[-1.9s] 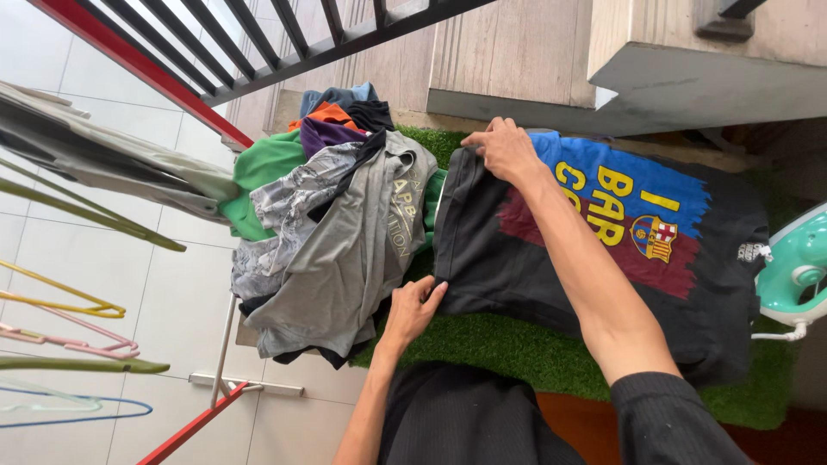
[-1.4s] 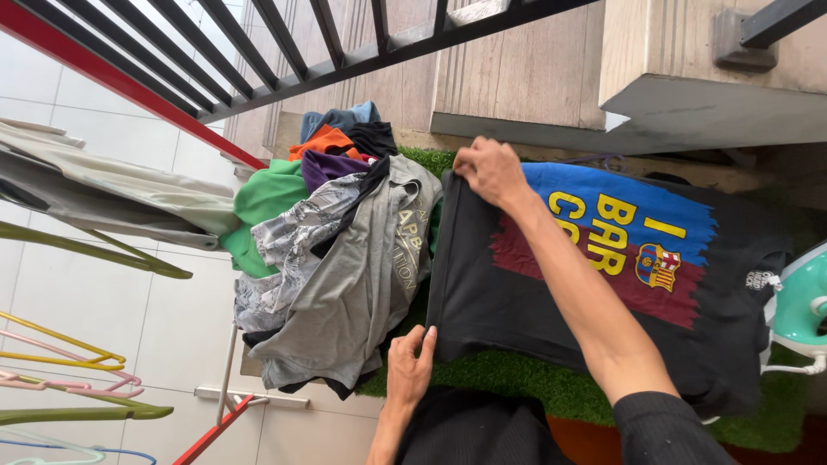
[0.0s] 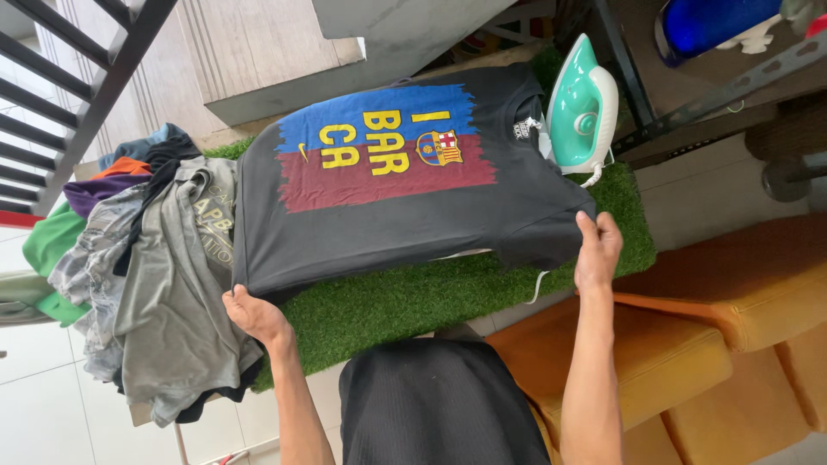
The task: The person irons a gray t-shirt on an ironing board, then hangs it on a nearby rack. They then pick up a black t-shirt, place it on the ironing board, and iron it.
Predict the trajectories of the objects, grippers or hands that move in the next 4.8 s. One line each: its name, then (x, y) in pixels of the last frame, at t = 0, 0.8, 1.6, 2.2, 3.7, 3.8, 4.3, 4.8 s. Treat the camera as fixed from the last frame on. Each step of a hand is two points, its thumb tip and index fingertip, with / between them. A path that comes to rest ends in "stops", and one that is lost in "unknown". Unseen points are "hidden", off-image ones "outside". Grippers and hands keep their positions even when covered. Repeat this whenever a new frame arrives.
left hand: (235, 288)/(248, 299) (279, 272)/(289, 269) (349, 153)/(334, 139) (355, 90)/(348, 89) (240, 253)/(235, 276) (219, 246)/(214, 270) (241, 250)/(253, 257) (237, 251)/(222, 263)
right hand: (582, 216)/(592, 231) (550, 154)/(565, 151) (524, 84)/(539, 88) (517, 61)/(529, 56) (460, 229)/(454, 219) (460, 237)/(452, 226) (488, 259)/(489, 231) (495, 281)/(497, 262)

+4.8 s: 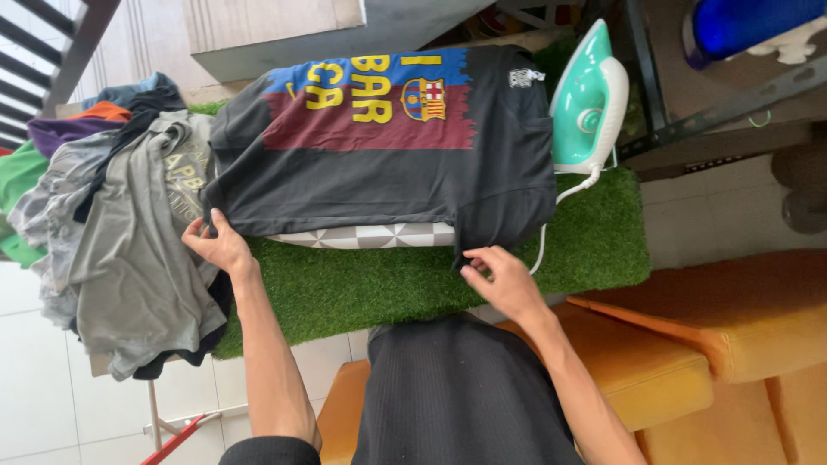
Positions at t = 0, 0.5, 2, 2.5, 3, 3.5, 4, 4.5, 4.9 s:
black Barca t-shirt: (385, 145) (391, 139) (411, 150) (395, 147) (377, 149) (376, 154) (383, 147) (387, 133) (390, 130)
teal and white iron: (588, 103) (588, 103) (588, 103) (588, 103) (588, 103) (588, 103) (588, 103) (584, 85) (592, 85)
left hand: (212, 211)/(196, 222) (484, 202)/(476, 161) (234, 191)/(210, 204) (236, 217)/(226, 217) (223, 217)/(213, 224) (196, 220)/(202, 231) (221, 222)/(219, 229) (461, 181)/(464, 166) (514, 202)/(509, 157)
right hand: (469, 271)/(474, 251) (558, 197)/(562, 202) (243, 116)/(224, 107) (197, 105)/(182, 87) (252, 233)/(241, 203) (287, 224)/(270, 215) (331, 231)/(316, 224) (588, 103)/(621, 94) (592, 83)/(597, 88)

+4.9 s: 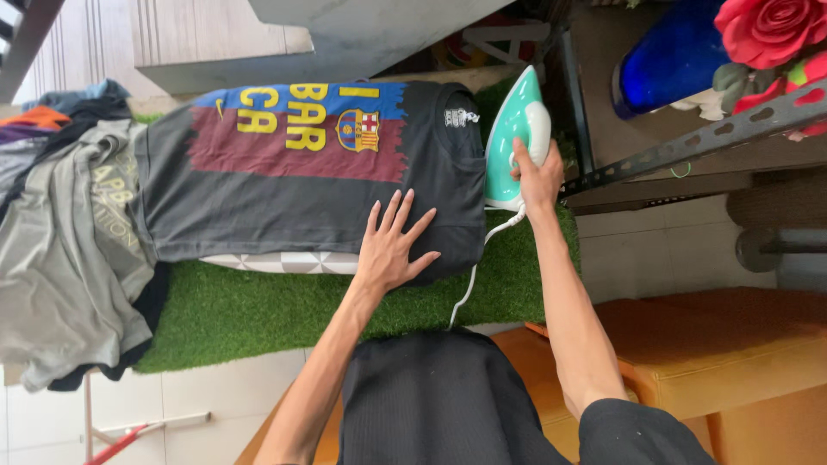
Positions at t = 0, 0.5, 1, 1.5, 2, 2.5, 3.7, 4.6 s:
teal and white iron: (519, 142) (539, 169) (517, 248) (471, 249) (501, 233) (501, 247) (497, 237) (487, 259)
left hand: (436, 255)/(431, 210) (451, 225)/(462, 201) (452, 172)/(460, 150) (404, 248)/(383, 200) (412, 266)/(383, 196) (442, 227)/(443, 183) (453, 175)/(463, 148) (427, 181)/(438, 154)
right hand: (516, 142)/(524, 145) (554, 172)/(552, 169) (526, 237)/(520, 248) (462, 229)/(476, 237) (493, 197)/(501, 218) (503, 205)/(511, 234) (512, 210)/(504, 226) (485, 231)/(486, 246)

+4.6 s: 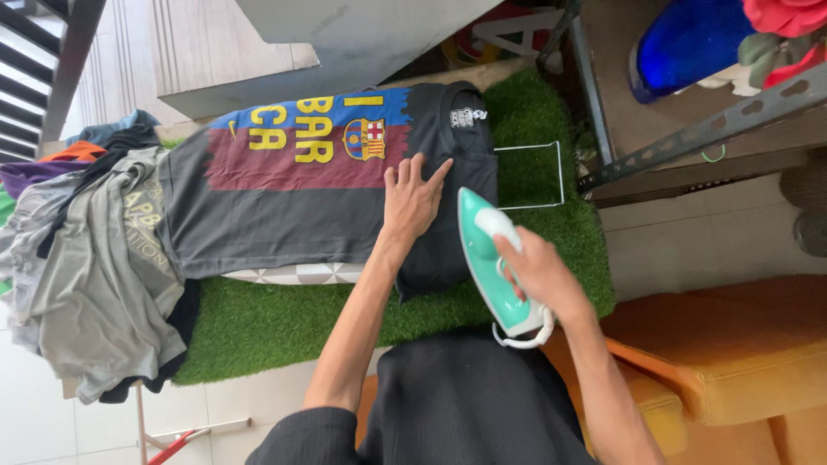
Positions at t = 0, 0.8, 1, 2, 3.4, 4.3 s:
black Barca t-shirt: (339, 187) (339, 187) (339, 187) (339, 187) (322, 179) (319, 178)
teal and white iron: (499, 265) (504, 219) (494, 254) (496, 281) (481, 258) (465, 280)
left hand: (438, 186)/(448, 159) (434, 180)/(449, 151) (445, 183)/(451, 155) (446, 181)/(447, 149) (488, 164)/(492, 160) (447, 175)/(453, 158)
right hand: (494, 237)/(498, 251) (505, 180)/(506, 206) (489, 227)/(499, 248) (501, 257)/(505, 278) (492, 233)/(489, 257) (481, 264)/(475, 287)

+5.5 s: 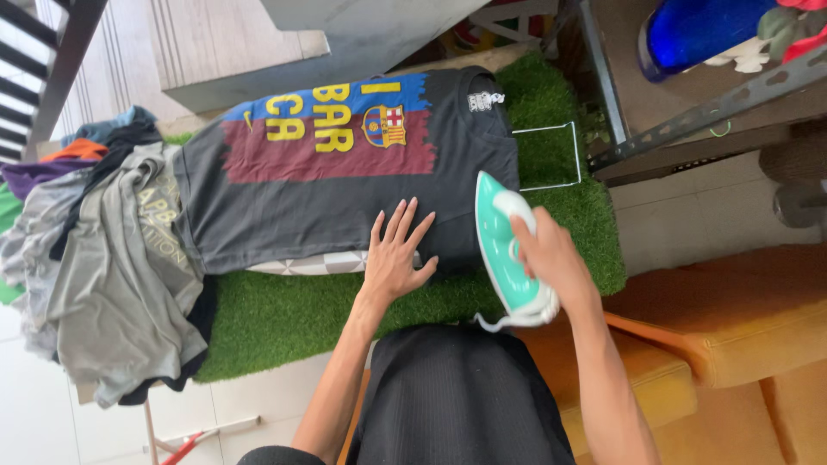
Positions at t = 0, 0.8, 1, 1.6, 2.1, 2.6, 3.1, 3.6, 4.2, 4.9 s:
teal and white iron: (512, 248) (510, 260) (505, 222) (499, 274) (512, 240) (520, 269) (542, 256) (546, 204) (547, 251) (501, 298)
left hand: (435, 261)/(431, 214) (426, 245)/(404, 219) (424, 245)/(400, 222) (430, 266)/(422, 267) (421, 277)/(423, 291) (453, 279)/(450, 269) (444, 292)/(438, 275) (442, 291)/(438, 276) (476, 291)/(464, 284) (467, 300)/(465, 289)
right hand: (514, 219)/(522, 235) (502, 238)/(507, 230) (492, 194)/(502, 188) (488, 264)/(503, 258) (497, 215)/(510, 212) (520, 249)/(530, 255) (540, 235)/(549, 243) (548, 166)/(554, 180) (543, 220)/(549, 228) (495, 313)/(498, 288)

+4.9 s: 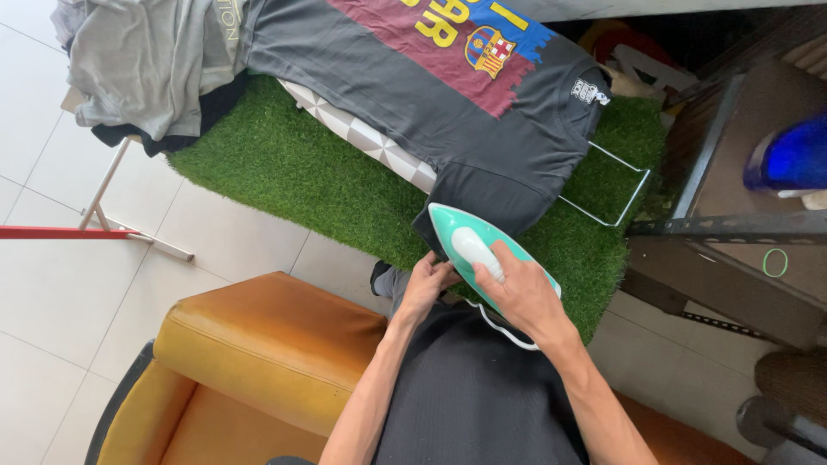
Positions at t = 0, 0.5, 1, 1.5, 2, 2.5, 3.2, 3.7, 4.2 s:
teal and white iron: (488, 258) (504, 244) (476, 244) (496, 277) (507, 245) (470, 202) (456, 176) (392, 136) (399, 148)
left hand: (452, 261)/(456, 253) (429, 215)/(434, 212) (418, 225)/(439, 224) (413, 223)/(433, 218) (409, 201)/(412, 195) (411, 138)/(399, 107) (349, 91)/(329, 47) (275, 28)/(245, 47) (249, 8)/(243, 17)
right hand: (475, 265)/(491, 252) (510, 246)/(521, 246) (460, 246)/(477, 232) (503, 274)/(511, 266) (518, 235)/(524, 247) (469, 169)/(479, 189) (455, 151)/(464, 173) (393, 106)/(406, 132) (405, 119)/(412, 150)

